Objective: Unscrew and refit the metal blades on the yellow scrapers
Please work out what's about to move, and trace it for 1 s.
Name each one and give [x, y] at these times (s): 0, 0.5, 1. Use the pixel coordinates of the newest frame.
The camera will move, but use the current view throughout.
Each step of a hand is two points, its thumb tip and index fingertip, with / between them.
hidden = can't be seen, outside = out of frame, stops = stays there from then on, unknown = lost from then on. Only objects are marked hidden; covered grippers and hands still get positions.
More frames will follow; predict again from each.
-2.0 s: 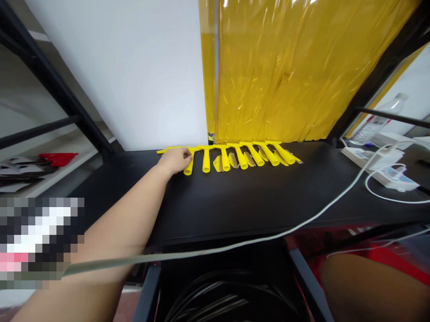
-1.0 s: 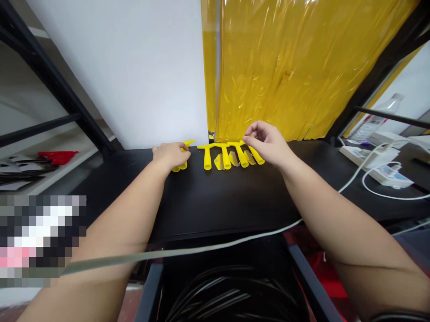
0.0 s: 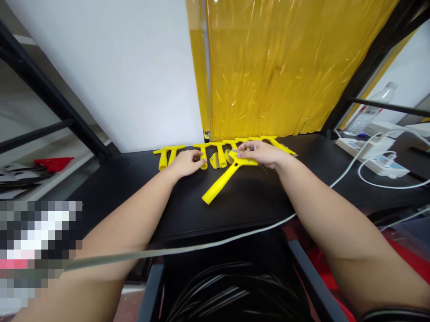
right hand: [234, 158]/[236, 154] [234, 161]/[236, 158] [233, 167]/[235, 167]

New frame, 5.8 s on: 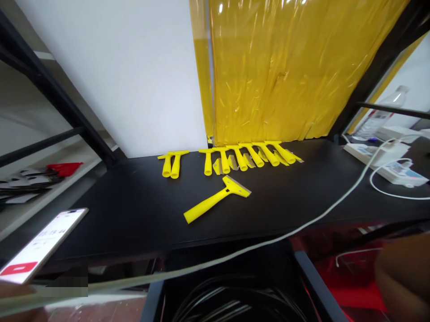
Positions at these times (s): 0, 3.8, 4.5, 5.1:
small red-handled screwdriver: hidden [253, 149] [234, 163] [236, 163]

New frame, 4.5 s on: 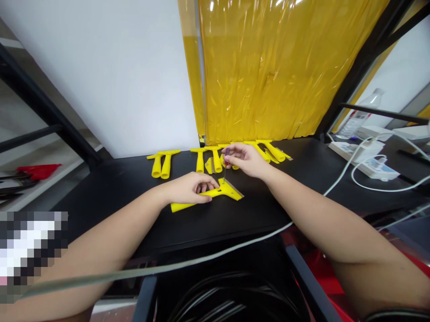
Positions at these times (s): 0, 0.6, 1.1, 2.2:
right hand: [223, 160]/[223, 154] [222, 162]/[227, 153] [226, 153]/[232, 153] [225, 148]/[227, 156]

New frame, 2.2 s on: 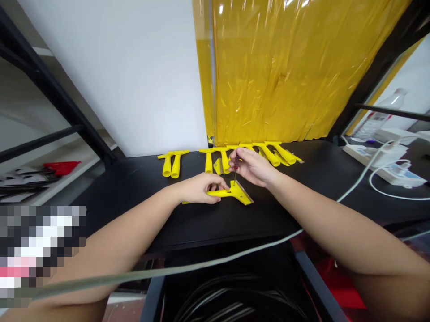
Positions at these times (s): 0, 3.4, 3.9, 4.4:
small red-handled screwdriver: [236, 165] hidden hidden [290, 140]

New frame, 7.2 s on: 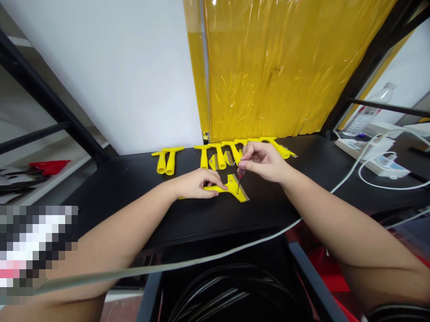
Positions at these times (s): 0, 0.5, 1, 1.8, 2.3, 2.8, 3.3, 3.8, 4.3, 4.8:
right hand: [237, 169]/[248, 163] [241, 167]/[247, 163] [240, 169]/[243, 165] [240, 156]/[237, 167] [239, 154]/[234, 166] [239, 153]/[237, 165] [238, 156]/[238, 164] [240, 160]/[239, 165] [239, 156]/[241, 169] [238, 153]/[237, 166]

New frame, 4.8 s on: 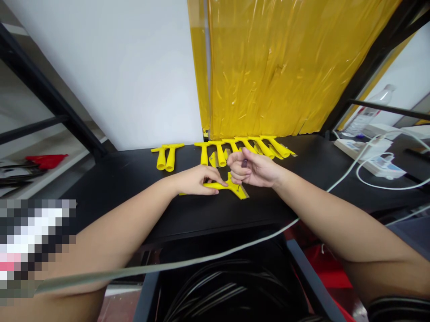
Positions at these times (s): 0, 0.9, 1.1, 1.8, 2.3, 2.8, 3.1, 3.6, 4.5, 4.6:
small red-handled screwdriver: [243, 172] [242, 172] [240, 172] [247, 167] [259, 173] [257, 176] [257, 176] [256, 174] [250, 177] [250, 177]
right hand: [240, 150]/[238, 163] [241, 152]/[239, 165] [240, 156]/[241, 161] [241, 149]/[244, 157] [238, 174]/[238, 169] [237, 182]/[235, 170] [238, 180]/[236, 171] [236, 180]/[237, 174] [228, 175]/[230, 169] [227, 175]/[230, 170]

